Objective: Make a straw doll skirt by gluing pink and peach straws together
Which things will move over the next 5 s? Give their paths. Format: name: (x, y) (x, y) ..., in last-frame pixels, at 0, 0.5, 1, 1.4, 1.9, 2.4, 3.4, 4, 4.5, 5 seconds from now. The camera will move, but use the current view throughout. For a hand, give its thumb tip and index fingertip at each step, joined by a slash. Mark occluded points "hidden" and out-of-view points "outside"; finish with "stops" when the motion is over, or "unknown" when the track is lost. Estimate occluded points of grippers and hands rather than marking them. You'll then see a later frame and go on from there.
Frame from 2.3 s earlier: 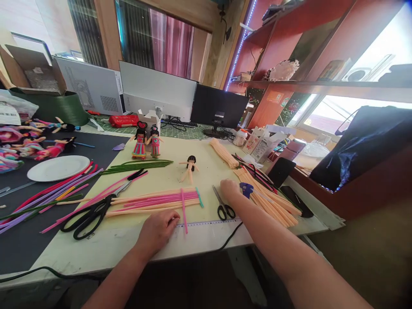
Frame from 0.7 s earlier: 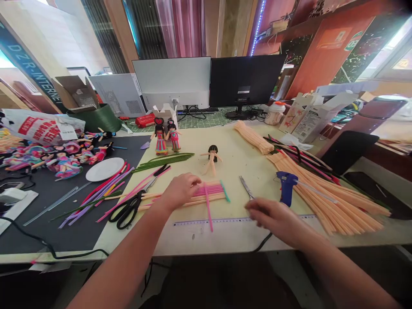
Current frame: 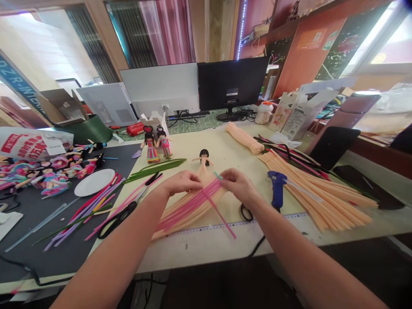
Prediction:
pink and peach straw skirt panel: (189, 207) (196, 210) (194, 215) (196, 218) (195, 224) (200, 224) (189, 232) (192, 211) (202, 200) (202, 198)
small black-handled scissors: (245, 209) (245, 209) (245, 209) (245, 209) (245, 209) (245, 209) (245, 201) (247, 197) (230, 199) (213, 184)
left hand: (202, 187)/(201, 187) (203, 178)/(199, 180) (203, 188)/(202, 190) (206, 190)/(205, 191) (199, 172)/(199, 182) (214, 184)/(211, 195) (196, 193)/(194, 196) (196, 178)/(196, 175) (197, 168)/(196, 163) (199, 169)/(200, 167)
right hand: (221, 180)/(221, 177) (213, 186)/(217, 190) (214, 191)/(222, 198) (215, 194)/(222, 198) (214, 201)/(221, 203) (217, 177)/(217, 183) (244, 202)/(247, 201) (249, 202)/(244, 198) (230, 215)/(224, 200) (211, 192)/(211, 192)

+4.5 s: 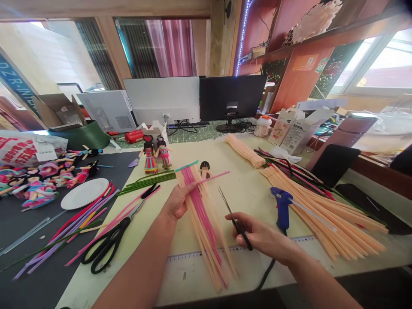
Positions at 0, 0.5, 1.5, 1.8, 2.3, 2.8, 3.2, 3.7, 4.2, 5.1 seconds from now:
pink and peach straw skirt panel: (202, 219) (202, 217) (208, 221) (208, 221) (209, 223) (209, 223) (209, 224) (210, 228) (214, 230) (214, 231)
small black-handled scissors: (234, 221) (216, 203) (219, 201) (219, 202) (219, 202) (219, 202) (219, 203) (222, 205) (224, 209) (227, 208)
left hand: (198, 183)/(196, 177) (201, 184)/(201, 181) (207, 189)/(207, 186) (207, 189)/(207, 186) (207, 189)/(207, 187) (208, 189)/(208, 186) (208, 190)/(208, 186) (209, 194)/(209, 192) stops
right hand: (235, 239)/(226, 220) (215, 212)/(213, 210) (215, 206)/(214, 206) (215, 205)/(215, 205) (213, 206)/(216, 205) (213, 206)/(215, 205) (214, 205)/(217, 209) (218, 209)/(223, 219) (219, 211)/(223, 220) (220, 215)/(225, 217)

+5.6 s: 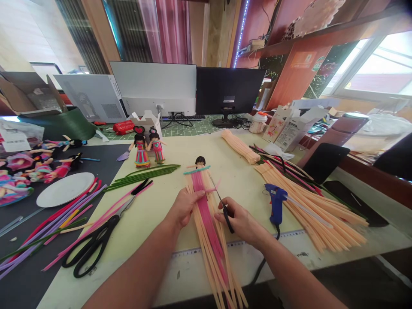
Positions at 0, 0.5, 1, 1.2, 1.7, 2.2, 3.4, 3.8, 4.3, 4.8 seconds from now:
pink and peach straw skirt panel: (209, 228) (209, 229) (210, 230) (210, 230) (209, 231) (206, 225) (186, 206) (197, 217) (200, 218) (204, 225)
small black-handled scissors: (223, 205) (225, 207) (224, 206) (223, 203) (224, 207) (233, 197) hidden (233, 202) stops
left hand: (208, 191)/(206, 188) (208, 190)/(207, 185) (209, 191)/(207, 187) (209, 192)/(207, 187) (208, 191)/(207, 185) (202, 189)/(200, 186) (184, 174)/(187, 177) (195, 179)/(194, 181) (192, 170)/(192, 172) (200, 179)/(197, 184)
right hand: (217, 214)/(222, 211) (218, 213)/(225, 217) (216, 211)/(222, 215) (216, 212)/(221, 213) (217, 214)/(223, 215) (229, 203)/(231, 201) (193, 171)/(198, 178) (205, 178)/(210, 181) (200, 184)/(205, 186) (206, 177)/(207, 182)

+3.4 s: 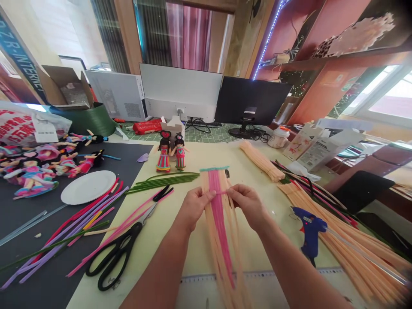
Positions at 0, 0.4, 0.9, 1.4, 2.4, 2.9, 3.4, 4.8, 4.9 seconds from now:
pink and peach straw skirt panel: (220, 227) (232, 242) (234, 243) (240, 252) (235, 246) (238, 244) (231, 227) (214, 199) (214, 199)
small black-handled scissors: hidden (276, 232) (276, 232) (276, 232) (276, 232) (276, 232) (276, 232) (258, 220) (258, 220)
left hand: (220, 191)/(218, 193) (231, 199)/(225, 198) (228, 188)/(223, 188) (234, 198)/(228, 202) (237, 204)/(233, 206) (242, 208)/(243, 210) (217, 182)/(227, 185) (183, 201)/(190, 194) (183, 201)/(190, 194)
right hand: (227, 189)/(230, 196) (239, 198)/(245, 202) (232, 203)/(237, 206) (239, 196)/(239, 201) (246, 190)/(241, 193) (252, 187)/(250, 194) (238, 199)/(238, 199) (270, 234)/(265, 227) (269, 234)/(264, 225)

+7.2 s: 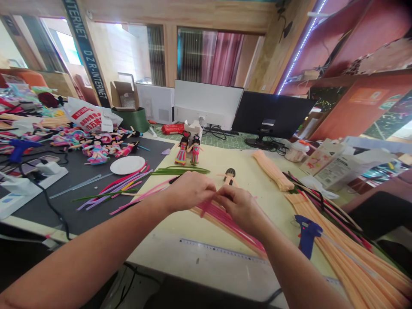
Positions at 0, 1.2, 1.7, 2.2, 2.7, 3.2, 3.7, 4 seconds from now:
pink and peach straw skirt panel: (225, 220) (211, 218) (199, 226) (207, 224) (215, 222) stops
small black-handled scissors: hidden (255, 212) (256, 223) (263, 248) (254, 241) (274, 225) (264, 218) (263, 214)
short pink straw offcut: (251, 202) (251, 202) (251, 202) (243, 216) (231, 236) (215, 215) (200, 196) (193, 187)
left hand: (215, 194)/(213, 202) (194, 202)/(187, 203) (187, 213)/(181, 216) (192, 212)/(193, 208) (238, 221)/(244, 208) (237, 207)/(237, 212) (195, 182)/(196, 177) (162, 186)/(158, 189)
right hand: (216, 197)/(219, 204) (246, 192)/(238, 193) (262, 232)/(259, 223) (268, 249)/(254, 241) (267, 246)/(242, 239) (273, 230)/(270, 228) (272, 224)/(270, 227) (256, 230)/(255, 224)

